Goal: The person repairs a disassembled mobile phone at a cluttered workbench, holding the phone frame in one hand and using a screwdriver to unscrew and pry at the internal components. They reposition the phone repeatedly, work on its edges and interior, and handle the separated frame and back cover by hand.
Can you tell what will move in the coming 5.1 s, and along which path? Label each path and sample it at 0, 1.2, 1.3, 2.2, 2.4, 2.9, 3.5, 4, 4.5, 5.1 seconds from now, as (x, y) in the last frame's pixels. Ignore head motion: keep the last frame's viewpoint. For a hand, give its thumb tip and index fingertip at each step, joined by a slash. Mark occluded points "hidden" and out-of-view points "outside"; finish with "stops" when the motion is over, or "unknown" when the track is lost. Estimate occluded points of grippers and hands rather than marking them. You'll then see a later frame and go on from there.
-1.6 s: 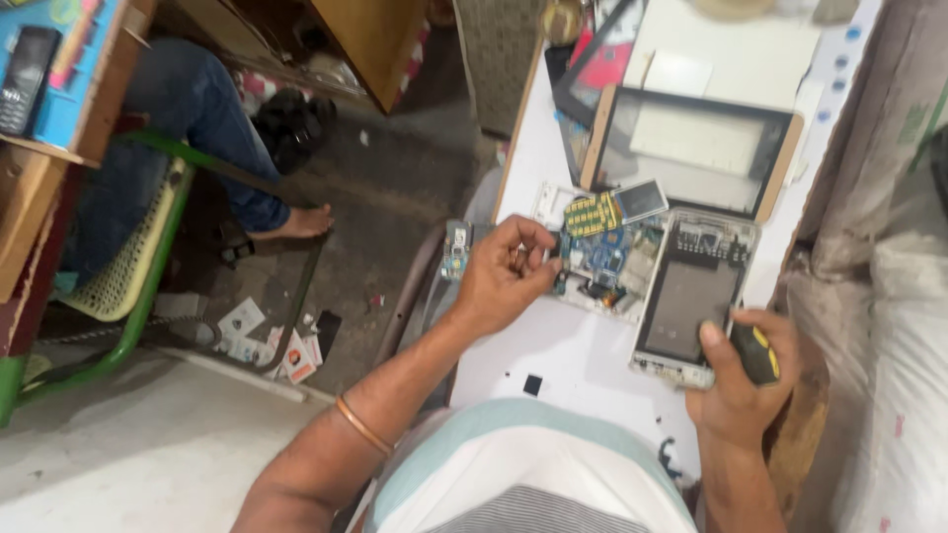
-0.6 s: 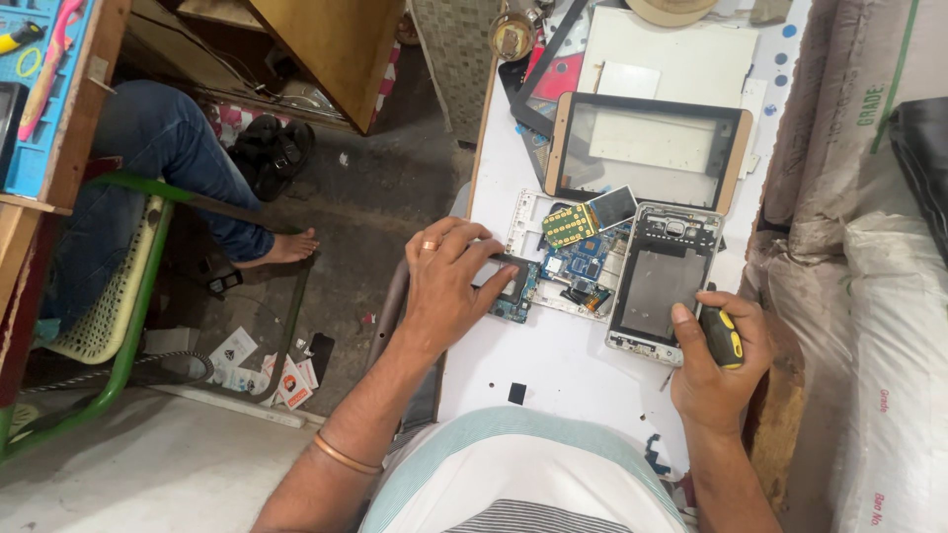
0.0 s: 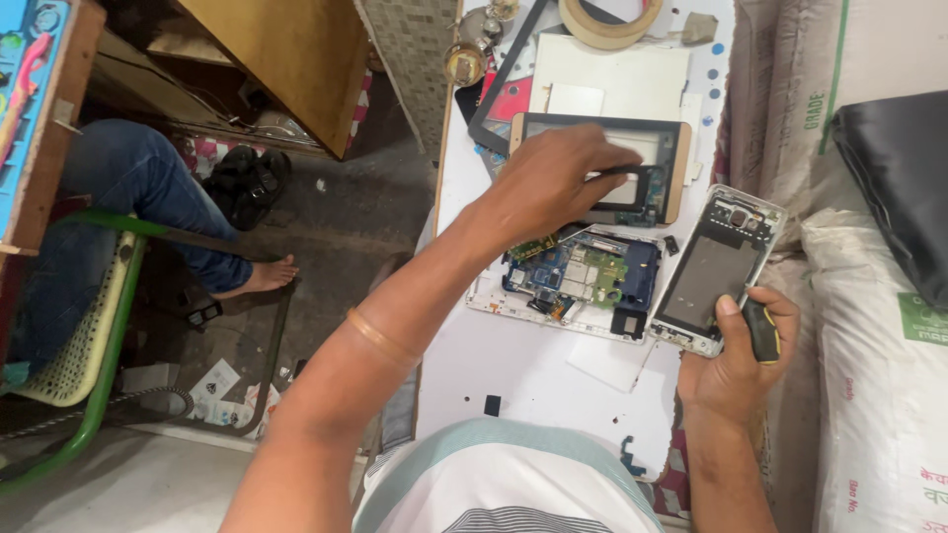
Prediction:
white phone housing with dark interior: (717, 271) (595, 319) (597, 319) (576, 333) (572, 335) (582, 333) (532, 327) (534, 326) (579, 319) (573, 317)
black and yellow screwdriver: (760, 327) (661, 356) (663, 356) (641, 370) (642, 372) (655, 354) (595, 368) (598, 372) (625, 340) (639, 378)
black phone midframe with blue circuit board: (610, 187) (591, 193) stops
left hand: (622, 179)/(636, 152) (556, 350)/(551, 284) (557, 347)/(552, 287) (546, 292)/(546, 259) (548, 287)/(552, 268) (538, 280)/(552, 260) (512, 254)/(518, 258) (522, 249)/(528, 255) (528, 255)/(553, 237) (526, 268)/(538, 235)
right hand: (725, 305)/(757, 292) (624, 343)/(637, 332) (625, 342)/(638, 330) (604, 357)/(616, 345) (603, 359)/(615, 346) (642, 377)/(645, 345) (527, 421)/(572, 375) (531, 417)/(573, 373) (608, 371)/(618, 343) (648, 355)/(619, 338)

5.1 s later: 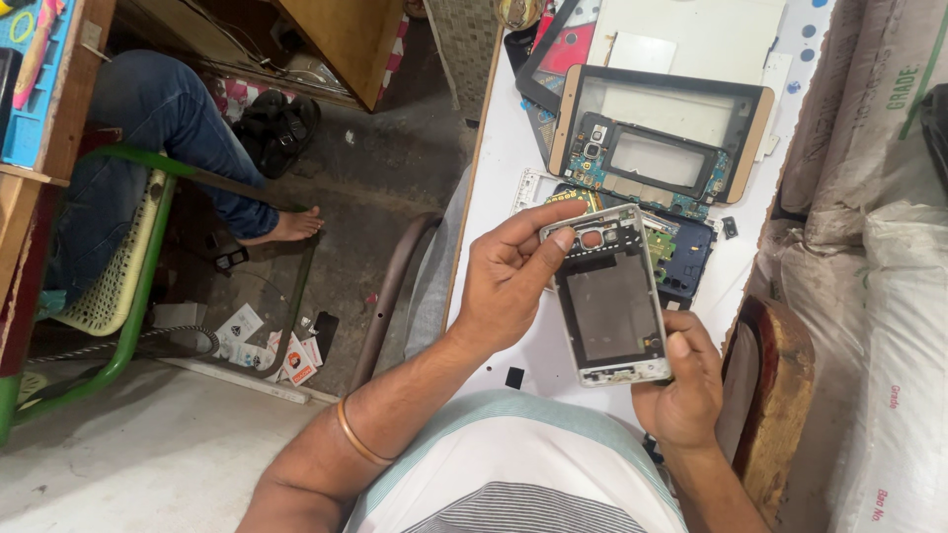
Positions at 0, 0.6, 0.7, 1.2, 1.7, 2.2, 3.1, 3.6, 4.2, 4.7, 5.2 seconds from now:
white phone housing with dark interior: (607, 296) (606, 307) (605, 307) (591, 297) (589, 282) (595, 284) (560, 287) (553, 285) (556, 291) (559, 292) (553, 282)
black and yellow screwdriver: (670, 364) (664, 347) (663, 346) (659, 356) (651, 371) (658, 369) (744, 312) (705, 353) (683, 355) (690, 348) (697, 360)
left hand: (564, 240)/(580, 205) (573, 251)/(588, 216) (574, 251)/(588, 216) (560, 237)/(568, 204) (547, 226)/(561, 187) (541, 225)/(572, 199) (576, 358)/(560, 237) (582, 347)/(547, 243) (585, 351)/(553, 250) (579, 356)/(569, 236) (576, 338)/(555, 240)
right hand: (682, 342)/(651, 321) (672, 340)/(648, 322) (670, 340)/(647, 323) (662, 367)/(630, 344) (669, 344)/(634, 340) (677, 337)/(640, 337) (703, 375)/(747, 289) (690, 366)/(692, 324) (658, 340)/(665, 319) (665, 339)/(671, 315) (670, 346)/(676, 324)

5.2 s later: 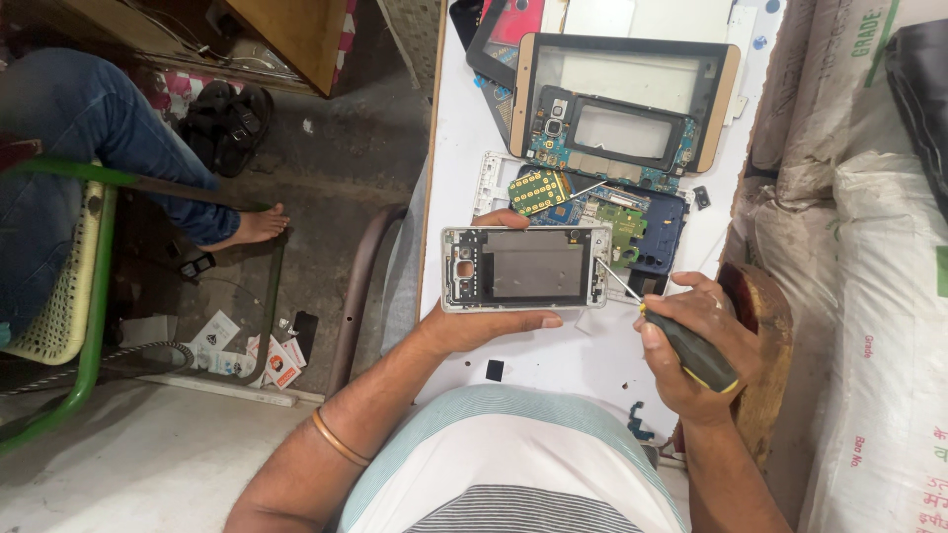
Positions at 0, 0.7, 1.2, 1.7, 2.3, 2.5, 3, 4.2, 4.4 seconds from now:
white phone housing with dark interior: (526, 268) (529, 271) (532, 271) (535, 272) (562, 288) (558, 285) (556, 279) (538, 277) (535, 277)
black and yellow screwdriver: (677, 336) (676, 333) (673, 329) (666, 328) (585, 338) (569, 333) (642, 333) (684, 340) (679, 356)
left hand: (554, 323)/(525, 224) (558, 326)/(534, 230) (560, 327)/(534, 229) (562, 332)/(540, 227) (573, 347)/(579, 250) (570, 343)/(575, 242) (575, 339)/(566, 238) (569, 332)/(540, 235) (569, 332)/(537, 233)
right hand: (649, 324)/(654, 301) (649, 316)/(661, 295) (646, 314)/(659, 293) (637, 313)/(653, 292) (553, 326)/(559, 304) (536, 321)/(539, 299) (613, 316)/(622, 300) (655, 320)/(664, 305) (650, 336)/(658, 323)

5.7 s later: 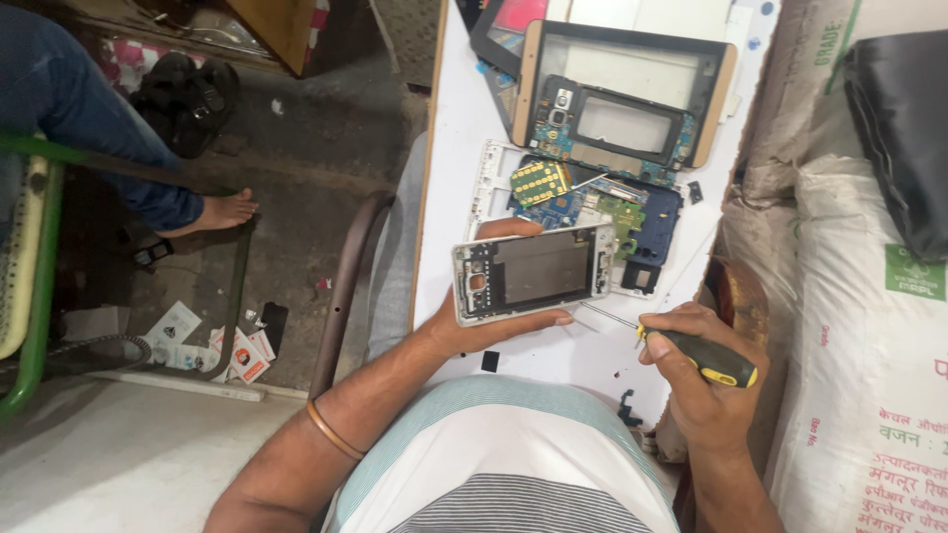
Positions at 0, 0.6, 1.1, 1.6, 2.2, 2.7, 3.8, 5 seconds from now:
white phone housing with dark interior: (533, 272) (555, 272) (563, 278) (557, 276) (555, 274) (555, 274) (548, 286) (544, 284)
black and yellow screwdriver: (681, 348) (612, 350) (557, 360) (572, 371) (565, 372) (566, 370) (586, 310) (565, 353)
left hand: (561, 323)/(537, 231) (571, 328)/(561, 231) (570, 340)/(575, 250) (565, 341)/(570, 235) (570, 337)/(575, 242) (564, 340)/(572, 240) (565, 350)/(577, 247) (549, 358)/(572, 249)
right hand: (654, 341)/(650, 320) (585, 347)/(579, 329) (520, 354)/(519, 331) (537, 361)/(541, 341) (528, 367)/(526, 343) (530, 366)/(528, 342) (553, 305)/(559, 279) (530, 346)/(534, 324)

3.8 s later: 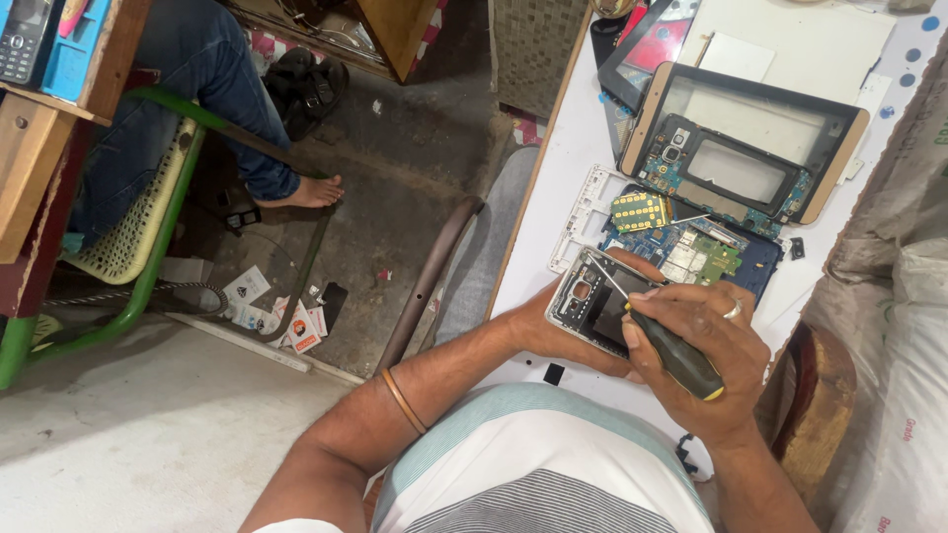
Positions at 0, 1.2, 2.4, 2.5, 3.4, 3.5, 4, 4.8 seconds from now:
white phone housing with dark interior: (622, 311) (618, 309) (622, 321) (621, 321) (600, 307) stops
black and yellow screwdriver: (662, 339) (636, 376) (718, 425) (726, 429) (711, 445) (704, 430) (697, 444) (690, 415)
left hand: (630, 377)/(658, 279) (612, 381)/(652, 280) (621, 384)/(651, 287) (620, 383)/(647, 288) (612, 365)/(622, 269) (612, 363)/(620, 267) (619, 355)/(607, 257) (620, 358)/(609, 261)
right hand: (628, 329)/(641, 305) (599, 364)/(610, 343) (679, 425)/(677, 391) (688, 426)/(690, 393) (689, 416)/(703, 399) (681, 400)/(696, 383) (673, 415)/(692, 401) (674, 384)/(692, 366)

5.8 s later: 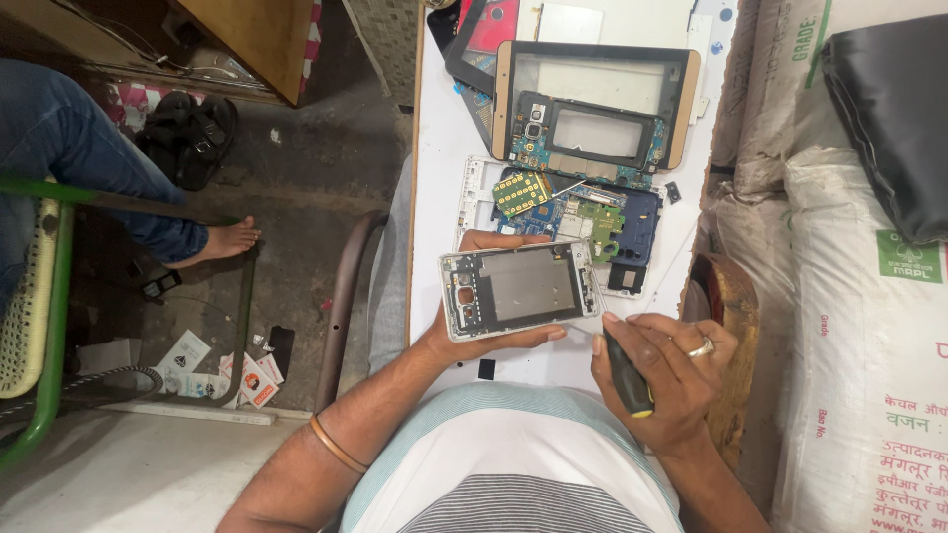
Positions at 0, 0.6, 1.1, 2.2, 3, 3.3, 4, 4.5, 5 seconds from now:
black and yellow screwdriver: (621, 367) (630, 327) (623, 344) (601, 333) (637, 322) (670, 316) (669, 335) (667, 381) (676, 374)
right hand: (600, 339)/(610, 320) (605, 311)/(614, 290) (598, 330)/(607, 309) (571, 321)/(579, 302) (607, 312)/(617, 287) (638, 306)/(652, 283) (637, 321)/(647, 301) (637, 366)/(645, 346) (642, 365)/(645, 344)

